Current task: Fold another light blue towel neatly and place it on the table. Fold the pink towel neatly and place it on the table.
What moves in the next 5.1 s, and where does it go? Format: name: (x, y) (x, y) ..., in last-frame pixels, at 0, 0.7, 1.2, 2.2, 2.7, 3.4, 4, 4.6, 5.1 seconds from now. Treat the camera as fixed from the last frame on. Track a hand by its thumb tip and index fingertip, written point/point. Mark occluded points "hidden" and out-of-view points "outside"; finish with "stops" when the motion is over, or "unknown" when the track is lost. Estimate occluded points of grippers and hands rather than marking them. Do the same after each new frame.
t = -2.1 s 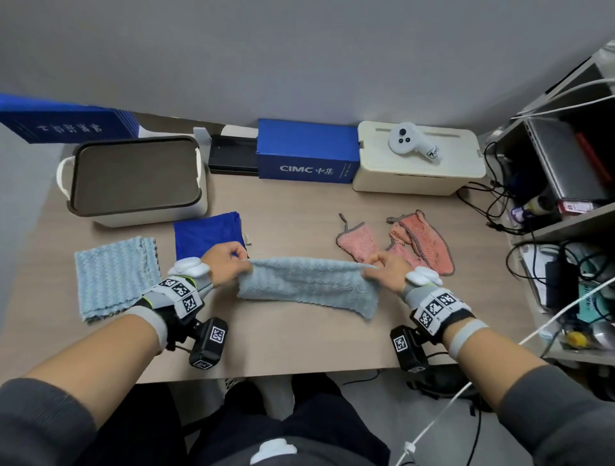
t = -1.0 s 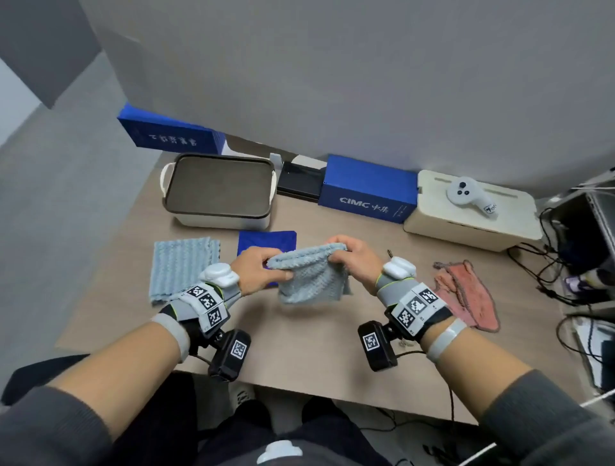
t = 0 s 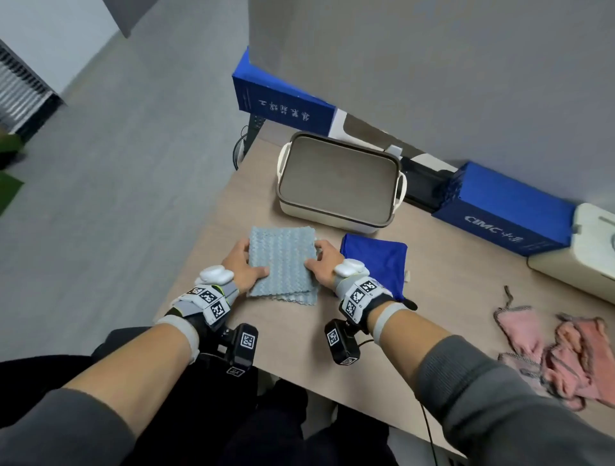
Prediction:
pink towel with gray trim: hidden (538, 327) (552, 358) (555, 354) (548, 353) (587, 371) (548, 357) (466, 339) (463, 333)
left hand: (270, 272)/(254, 245) (369, 275)/(366, 266) (503, 336)/(484, 306) (541, 325)/(549, 318) (541, 321)/(555, 310) (586, 343)/(597, 314) (509, 340)/(523, 333) (461, 297)/(455, 286) (441, 294)/(444, 280)
right hand: (304, 258)/(311, 245) (523, 329)/(523, 320) (541, 347)/(551, 353) (578, 336)/(584, 332) (568, 346)/(573, 344) (590, 329)/(601, 313) (563, 362)/(577, 362) (511, 332)/(507, 321) (478, 375)/(485, 384)

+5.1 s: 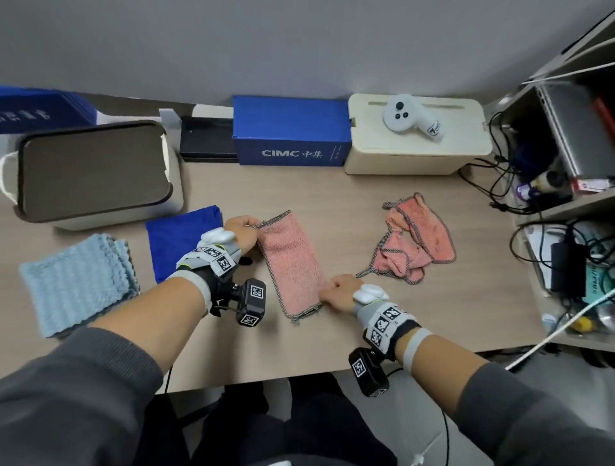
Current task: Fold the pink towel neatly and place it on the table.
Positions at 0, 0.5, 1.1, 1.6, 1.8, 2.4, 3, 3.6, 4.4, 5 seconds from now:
pink towel with gray trim: (291, 265) (291, 253) (291, 248) (287, 253) (279, 244) stops
salmon pink towel with gray trim: (427, 227) (427, 227) (427, 227) (427, 227) (427, 227) (410, 218) (332, 245) (293, 232) (305, 227) (270, 231)
left hand: (262, 238)/(263, 224) (295, 268)/(298, 249) (279, 240)/(273, 237) (271, 240)/(268, 232) (274, 224)/(270, 213) (310, 238)/(312, 230) (297, 232)/(290, 222) (271, 181)/(286, 173) (237, 200)/(236, 176) (211, 218)/(216, 195)
right hand: (315, 296)/(328, 300) (322, 271)/(310, 261) (289, 228)/(300, 235) (308, 257)/(309, 259) (346, 241)/(345, 244) (423, 206)/(412, 211) (339, 212)/(355, 233) (310, 236)/(312, 246) (359, 197)/(371, 190) (342, 240)/(320, 233)

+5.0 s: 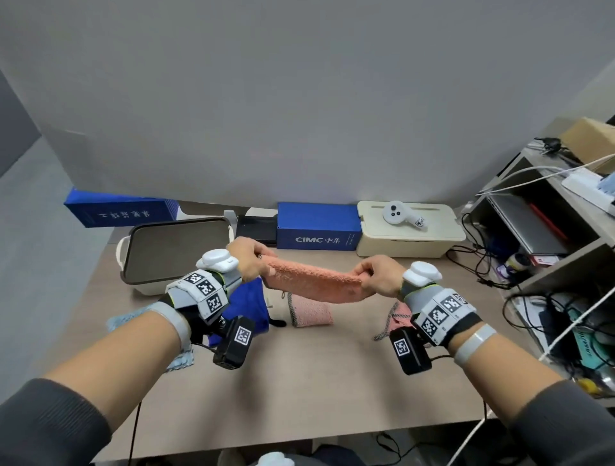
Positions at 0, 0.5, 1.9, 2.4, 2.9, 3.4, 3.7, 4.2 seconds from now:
salmon pink towel with gray trim: (315, 281) (309, 269) (312, 293) (302, 291) (316, 290) (314, 303) (306, 306) (313, 312)
left hand: (275, 272)/(279, 257) (266, 255)/(261, 257) (304, 273)/(301, 261) (302, 267)/(304, 271) (315, 283)/(318, 277) (303, 287)/(303, 286) (299, 303)/(284, 291) (331, 308)/(326, 291)
right hand: (365, 288)/(349, 284) (355, 270)/(357, 270) (313, 279)/(306, 271) (305, 313)/(307, 301) (310, 277)/(306, 273) (326, 301)/(324, 294) (337, 302)/(337, 298) (401, 309)/(401, 314)

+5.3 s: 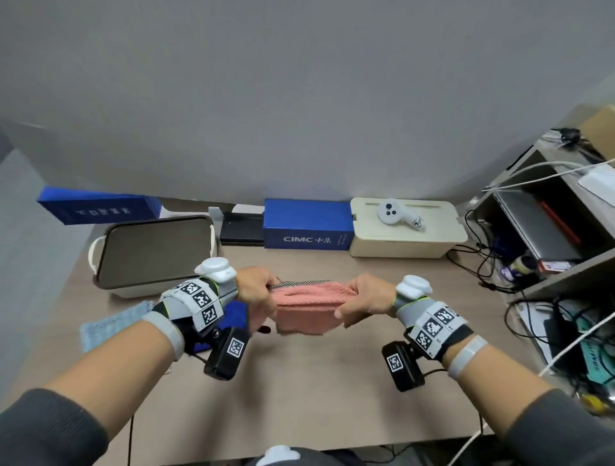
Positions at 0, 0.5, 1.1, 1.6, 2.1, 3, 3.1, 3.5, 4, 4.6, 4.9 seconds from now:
pink towel with gray trim: (309, 306) (303, 292) (297, 290) (295, 289) (294, 281) (300, 290) (299, 289) (310, 303) (298, 274) (304, 291) (302, 299)
left hand: (277, 314)/(278, 307) (253, 283)/(251, 279) (258, 285)/(255, 269) (251, 270)/(254, 262) (251, 270)/(250, 263) (293, 249)/(301, 263) (290, 244)/(299, 261) (305, 302)/(299, 252) (293, 266)/(294, 267) (292, 283)/(297, 289) (286, 296)/(280, 284)
right hand: (335, 316)/(342, 311) (338, 285)/(338, 276) (341, 296)/(331, 281) (346, 276)/(339, 269) (344, 276)/(348, 274) (296, 268)/(293, 267) (299, 275)/(298, 265) (305, 284)/(299, 280) (332, 271)/(319, 295) (317, 286)/(308, 275) (314, 295)/(309, 285)

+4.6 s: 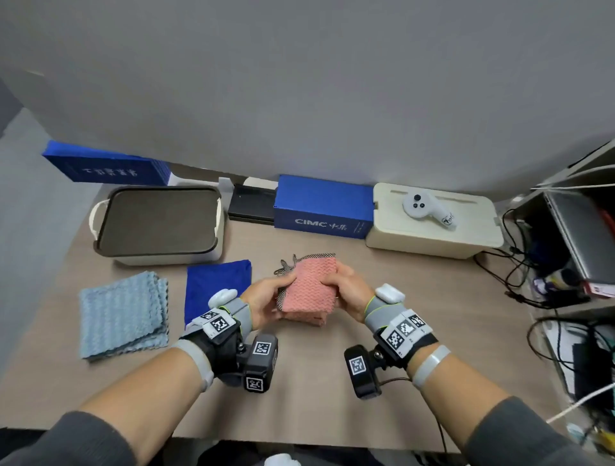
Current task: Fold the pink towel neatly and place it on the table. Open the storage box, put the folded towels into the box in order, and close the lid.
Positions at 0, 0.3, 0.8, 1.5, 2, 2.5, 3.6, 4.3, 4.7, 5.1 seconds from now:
cream storage box with handles: (160, 231) (160, 231) (160, 231) (168, 223) (251, 241) (398, 308) stops
dark translucent box lid: (158, 221) (158, 221) (158, 221) (167, 215) (254, 235) (396, 300) (400, 299) (428, 286) (400, 287) (308, 331)
left hand: (296, 276)/(301, 281) (290, 286)/(285, 271) (231, 265)/(234, 261) (110, 229)/(107, 216) (193, 230)/(189, 225) (348, 305)/(347, 297) (354, 268)/(359, 261) (362, 280)/(349, 255) (341, 279)/(348, 309) (222, 312)/(255, 344)
right hand: (324, 281)/(315, 268) (320, 288)/(316, 275) (309, 278)/(315, 268) (217, 242)/(209, 230) (308, 270)/(306, 263) (458, 337)/(450, 320) (470, 331)/(470, 323) (503, 330)/(493, 312) (474, 336)/(467, 330) (385, 368)/(372, 362)

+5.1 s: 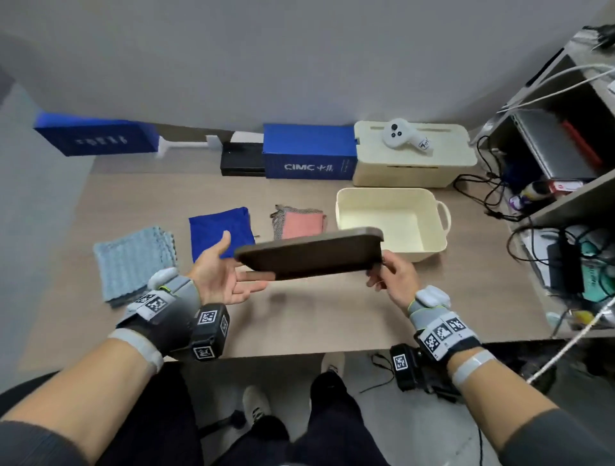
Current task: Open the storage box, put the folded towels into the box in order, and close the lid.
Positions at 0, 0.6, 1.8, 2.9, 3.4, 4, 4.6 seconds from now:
light blue towel: (132, 262) (132, 262) (132, 262) (132, 262) (132, 262) (145, 266) (168, 246)
dark blue towel: (220, 232) (220, 232) (222, 235) (398, 226) (389, 230) stops
dark translucent box lid: (310, 254) (302, 303) (299, 320) stops
left hand: (232, 231)/(264, 261) (263, 317)/(252, 322) (209, 230)/(205, 231) (383, 228)/(378, 222) (367, 201)/(365, 194) (121, 261)/(104, 262) (141, 231)/(151, 235)
right hand: (382, 269)/(370, 263) (334, 296)/(350, 287) (214, 224)/(237, 230) (418, 224)/(420, 216) (403, 208)/(403, 205) (185, 244)/(186, 249) (156, 234)/(180, 239)

